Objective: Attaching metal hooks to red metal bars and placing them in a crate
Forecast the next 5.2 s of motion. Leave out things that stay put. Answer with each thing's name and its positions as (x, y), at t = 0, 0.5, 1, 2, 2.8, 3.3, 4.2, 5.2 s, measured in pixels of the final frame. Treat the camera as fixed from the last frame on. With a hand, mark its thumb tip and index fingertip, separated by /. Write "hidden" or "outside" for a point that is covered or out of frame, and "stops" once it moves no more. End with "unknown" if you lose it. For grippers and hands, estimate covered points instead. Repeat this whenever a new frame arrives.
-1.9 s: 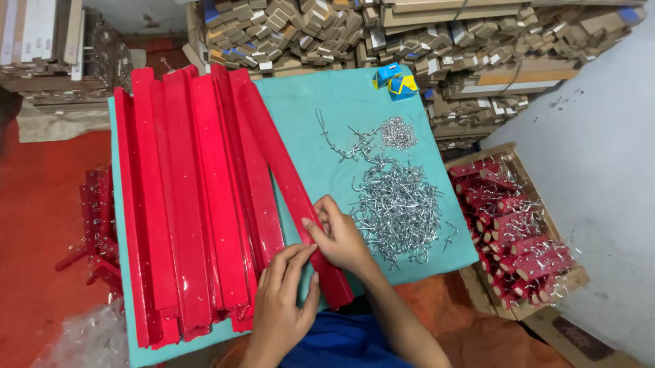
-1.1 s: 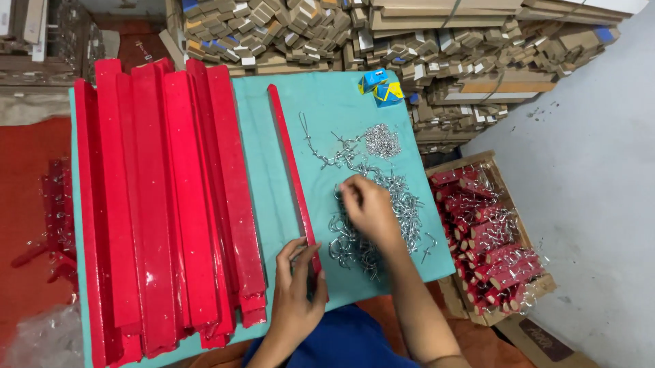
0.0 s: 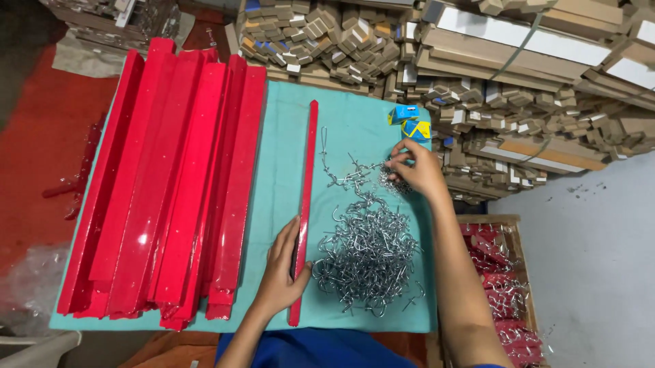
small screw eye: (389, 166) (333, 144) (320, 131) stops
left hand: (308, 263)/(299, 220) (315, 237)/(301, 194) (311, 239)/(306, 193) stops
right hand: (391, 162)/(393, 157) (339, 142)/(330, 137) (322, 134)/(321, 130) (322, 134)/(325, 135) (322, 136)/(318, 128) (321, 135)/(322, 133) (320, 140)/(325, 136) (321, 135)/(320, 147)

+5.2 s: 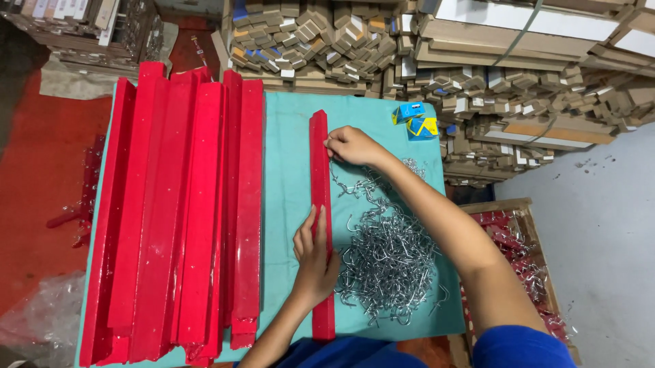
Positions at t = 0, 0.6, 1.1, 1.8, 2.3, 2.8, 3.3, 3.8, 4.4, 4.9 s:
long red bar: (321, 221) (322, 221) (322, 221) (321, 220) (321, 221) (319, 221) (317, 201) stops
small screw eye: hidden hidden hidden hidden hidden hidden (404, 181) (370, 223) (324, 266) (324, 263)
left hand: (332, 255)/(324, 209) (332, 253)/(325, 211) (332, 252)/(323, 210) (332, 252)/(322, 210) (331, 252)/(321, 210) (328, 253)/(317, 208) (326, 223)/(308, 184) (342, 302)/(310, 253) (333, 297)/(316, 254) (329, 300)/(318, 255)
right hand: (328, 144)/(329, 156) (327, 142)/(335, 152) (326, 143)/(335, 154) (328, 141)/(337, 149) (325, 148)/(331, 146) (336, 148)/(340, 157) (403, 185)/(405, 183) (375, 219)/(372, 206) (326, 267)/(331, 272) (323, 266)/(326, 273)

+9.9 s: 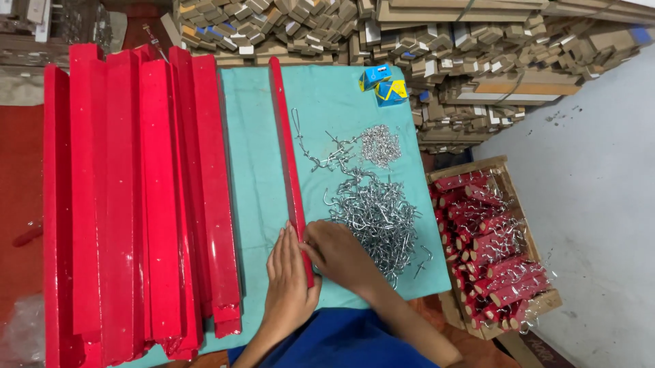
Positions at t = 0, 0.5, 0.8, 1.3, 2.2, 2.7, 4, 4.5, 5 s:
metal screw hook: hidden hidden hidden hidden (357, 195) (308, 261) (310, 263) (301, 270) (295, 262)
left hand: (314, 276)/(294, 232) (313, 274)/(295, 232) (316, 275)/(296, 230) (314, 273)/(295, 231) (316, 278)/(289, 228) (312, 277)/(285, 225) stops
right hand: (299, 245)/(312, 248) (304, 241)/(313, 248) (315, 243)/(310, 244) (293, 243)/(303, 243) (365, 197)/(369, 199) (313, 264)/(306, 250) (318, 267)/(310, 260) (308, 276)/(304, 277) (303, 275)/(298, 270)

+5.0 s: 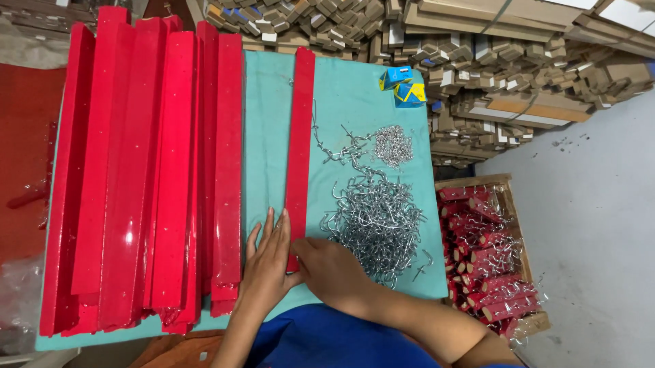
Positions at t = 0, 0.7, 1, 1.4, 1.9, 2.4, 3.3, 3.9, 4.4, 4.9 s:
metal screw hook: (296, 250) (295, 252) (307, 258) (300, 259) (305, 261) stops
metal screw hook: hidden hidden hidden hidden hidden (351, 157) (316, 213) stops
left hand: (307, 272)/(287, 214) (310, 272)/(290, 216) (314, 281)/(295, 222) (321, 283)/(294, 222) (317, 276)/(290, 222) (321, 270)/(295, 221) (328, 273)/(300, 218) stops
right hand: (302, 264)/(298, 259) (313, 266)/(301, 259) (318, 269)/(314, 265) (311, 275)/(306, 269) (311, 244)/(324, 231) (355, 156)/(352, 161) (319, 218)/(319, 213) (324, 213)/(328, 212) stops

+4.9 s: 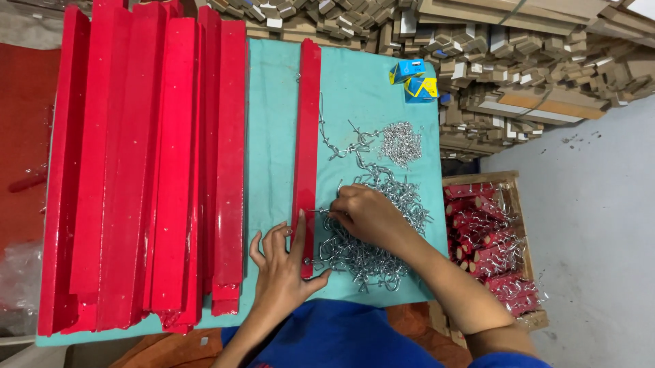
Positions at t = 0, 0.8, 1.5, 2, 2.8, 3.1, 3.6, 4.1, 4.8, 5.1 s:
metal screw hook: (321, 212) (321, 209) (320, 209) (319, 210) (306, 206) stops
metal screw hook: hidden hidden hidden hidden hidden (375, 136) (354, 128) (307, 142) (315, 144) (307, 150)
left hand: (333, 272)/(304, 218) (332, 273)/(302, 216) (331, 272)/(300, 216) (331, 270)/(302, 217) (325, 269)/(296, 216) (321, 267)/(299, 214) (319, 267)/(298, 213) (312, 265)/(295, 213) stops
right hand: (331, 216)/(336, 215) (330, 213)/(334, 214) (331, 215)/(334, 213) (326, 213)/(332, 212) (331, 199)/(323, 178) (377, 138)/(377, 129) (351, 134)/(362, 101) (305, 143)/(302, 140) (309, 146)/(310, 142) (304, 151)/(301, 150)

